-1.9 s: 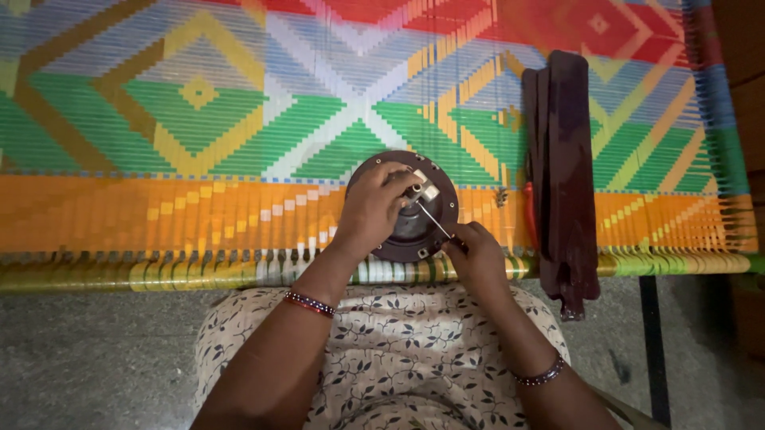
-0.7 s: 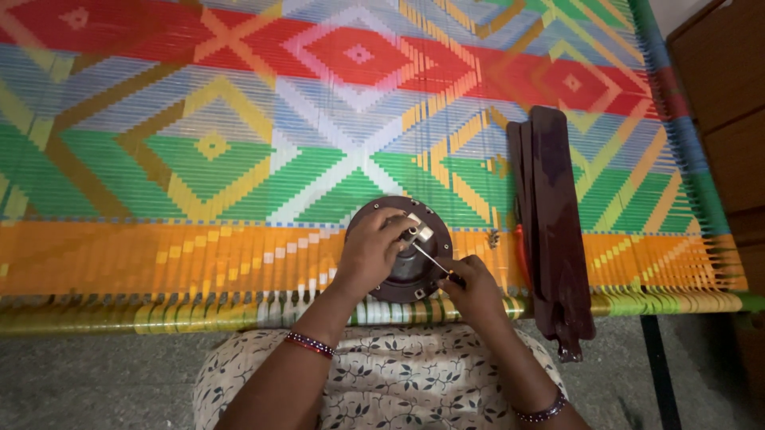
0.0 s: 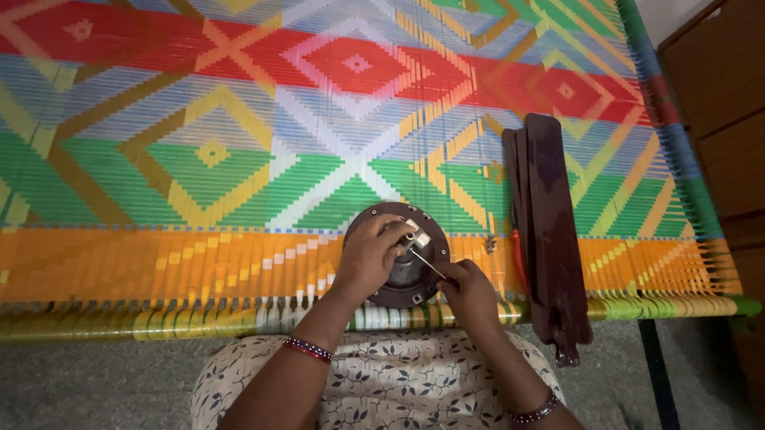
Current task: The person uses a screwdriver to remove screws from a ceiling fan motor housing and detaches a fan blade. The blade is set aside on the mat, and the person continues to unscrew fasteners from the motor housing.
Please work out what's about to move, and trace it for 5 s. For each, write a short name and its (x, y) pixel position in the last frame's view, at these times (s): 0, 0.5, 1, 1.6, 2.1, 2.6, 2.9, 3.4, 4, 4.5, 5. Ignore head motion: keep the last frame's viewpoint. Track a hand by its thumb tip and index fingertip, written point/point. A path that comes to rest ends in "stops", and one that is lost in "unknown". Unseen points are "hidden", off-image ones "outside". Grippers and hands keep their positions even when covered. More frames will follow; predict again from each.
black-handled screwdriver: (445, 278) (439, 279) (435, 283) (438, 289) (450, 289) (457, 266) (460, 249) (456, 233) (455, 235) (469, 233) (458, 235)
left hand: (399, 249)/(410, 229) (407, 256)/(404, 250) (426, 268)/(427, 274) (426, 267)/(429, 272) (391, 249)/(385, 248) (409, 266)/(410, 235) (406, 261)/(407, 233) stops
right hand: (438, 284)/(438, 268) (439, 282)/(436, 271) (434, 288)/(435, 274) (450, 299)/(442, 302) (453, 301)/(451, 296) (463, 275)/(464, 267) (486, 246)/(489, 236) (489, 223)/(490, 212) (482, 225)/(486, 212) (500, 226)/(503, 218) (487, 226)/(491, 219)

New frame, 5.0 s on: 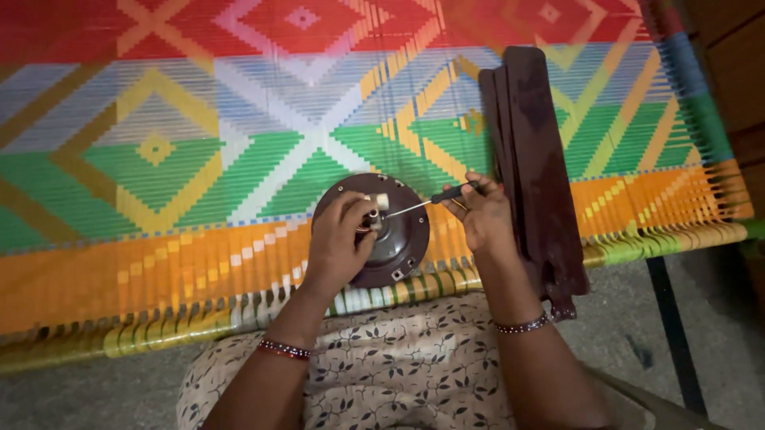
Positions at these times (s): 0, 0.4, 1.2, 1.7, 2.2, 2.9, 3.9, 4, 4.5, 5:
black-handled screwdriver: (435, 199) (433, 197) (430, 195) (430, 192) (431, 190) (432, 192) (434, 192) (447, 202) (420, 239) (417, 237)
left hand: (372, 233)/(372, 204) (374, 234)/(373, 204) (375, 234)/(374, 202) (377, 234)/(374, 202) (375, 233)/(373, 197) (379, 237)/(365, 185) stops
right hand: (465, 186)/(468, 178) (463, 183)/(466, 176) (457, 181)/(466, 169) (461, 173)/(462, 163) (457, 175)/(465, 163) (459, 175)/(467, 162) (461, 179)/(469, 165) (471, 180)/(472, 169) (395, 211)/(400, 225) (387, 215)/(387, 222)

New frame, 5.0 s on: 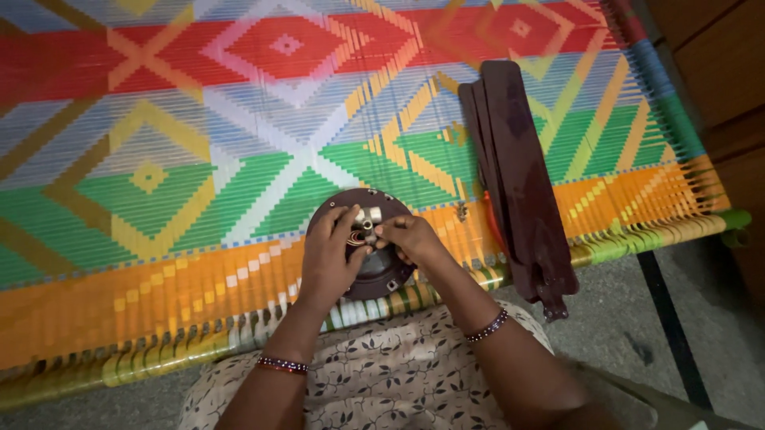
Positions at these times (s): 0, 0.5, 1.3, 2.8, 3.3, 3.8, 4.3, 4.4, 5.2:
black-handled screwdriver: (409, 248) hidden hidden hidden (401, 232) (402, 230) (495, 204) hidden hidden
left hand: (367, 250)/(356, 206) (368, 250)/(356, 206) (367, 250)/(355, 207) (367, 250)/(354, 208) (366, 251)/(354, 208) (365, 250)/(353, 207) (358, 230)/(335, 199) (339, 219)/(318, 200) (309, 227)/(311, 238)
right hand: (379, 229)/(379, 236) (378, 232)/(379, 230) (377, 229)/(381, 226) (379, 232)/(381, 235) (380, 231)/(378, 229) (382, 231)/(380, 226) (479, 208)/(482, 205) (480, 212)/(488, 209) (464, 210)/(464, 210)

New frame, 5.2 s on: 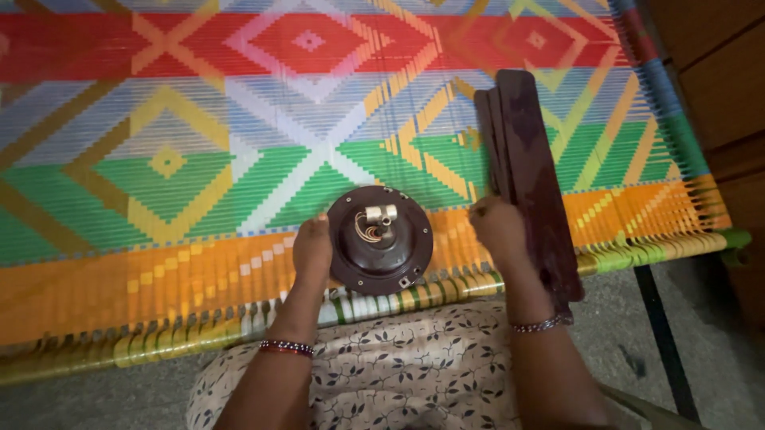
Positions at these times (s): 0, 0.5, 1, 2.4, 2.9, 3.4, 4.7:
black-handled screwdriver: hidden hidden hidden (402, 220) (422, 229) (416, 236) (409, 239)
white cylindrical capacitor with wires: (381, 214) (381, 214) (381, 214) (368, 223) (364, 234) (376, 241) (373, 239)
left hand: (323, 214)/(323, 225) (309, 284)/(306, 287) (308, 287)/(307, 287) (357, 221)/(355, 202) (364, 231)/(357, 217) (372, 252)/(366, 222) (386, 252)/(356, 229)
right hand: (476, 209)/(476, 209) (432, 277)/(432, 276) (429, 277)/(426, 273) (389, 225)/(380, 212) (405, 230)/(403, 229) (397, 238)/(398, 240) (394, 237)/(396, 235)

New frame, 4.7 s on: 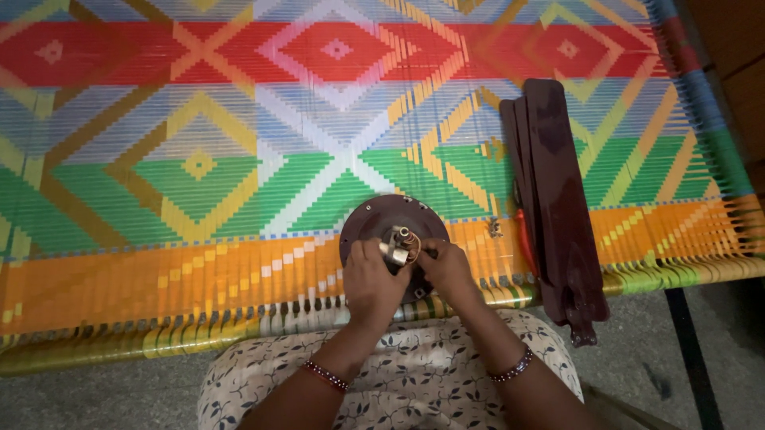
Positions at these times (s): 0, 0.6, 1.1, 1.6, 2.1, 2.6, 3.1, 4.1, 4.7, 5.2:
black-handled screwdriver: (430, 253) (431, 252) (450, 276) (436, 253) (440, 245) (447, 247) (439, 246) (424, 243) (421, 246) hidden
white cylindrical capacitor with wires: (394, 253) (400, 259) (406, 257) (409, 254) (411, 253) (421, 263) (410, 289) (392, 289) (385, 281) (374, 240)
left hand: (407, 268)/(377, 243) (410, 277)/(384, 246) (418, 269)/(392, 247) (400, 257)/(391, 252) (392, 256)/(389, 251) (381, 245)/(382, 232) (370, 227)/(362, 199) (401, 290)/(370, 270) (395, 297)/(374, 266) (362, 251)/(380, 217)
right hand: (416, 252)/(417, 249) (412, 253)/(416, 254) (433, 243)/(422, 247) (410, 263)/(417, 258) (419, 262)/(422, 252) (430, 266)/(433, 251) (431, 222)/(430, 220) (421, 253)/(406, 222) (415, 257)/(413, 233) (421, 261)/(415, 239)

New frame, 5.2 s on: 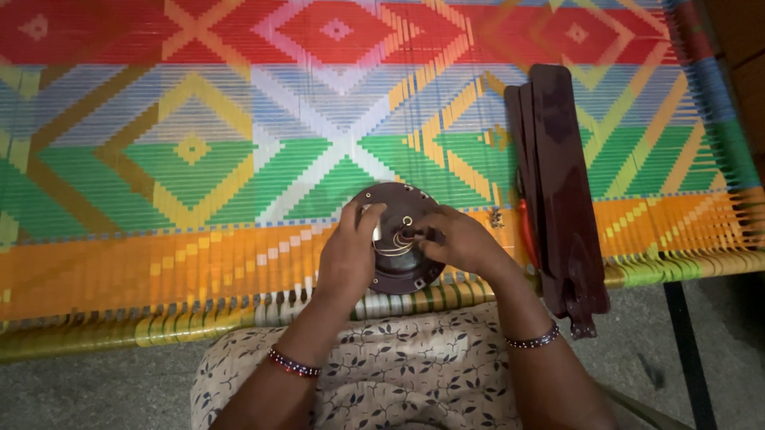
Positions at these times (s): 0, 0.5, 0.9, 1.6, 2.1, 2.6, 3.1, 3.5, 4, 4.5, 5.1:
black-handled screwdriver: hidden hidden hidden hidden hidden (477, 239) (454, 247) (462, 229) (486, 234) (485, 224) (457, 250)
white cylindrical capacitor with wires: (374, 229) (380, 223) (386, 213) (388, 215) (387, 211) (386, 213) (390, 210) stops
left hand: (362, 240)/(380, 205) (368, 232)/(389, 199) (369, 245)/(385, 193) (386, 248)/(393, 203) (398, 251)/(393, 207) (376, 219)/(375, 211) (440, 283)/(445, 290) (424, 258)/(400, 249) (415, 258)/(407, 195) (413, 242)/(408, 206) (417, 244)/(416, 218)
right hand: (421, 250)/(416, 228) (418, 244)/(420, 237) (419, 240)/(412, 224) (418, 224)/(408, 217) (419, 220)/(408, 210) (500, 186)/(490, 174) (506, 193)/(478, 183) (482, 211)/(476, 201) (495, 221)/(508, 215) (494, 212)/(528, 196) (457, 256)/(501, 255)

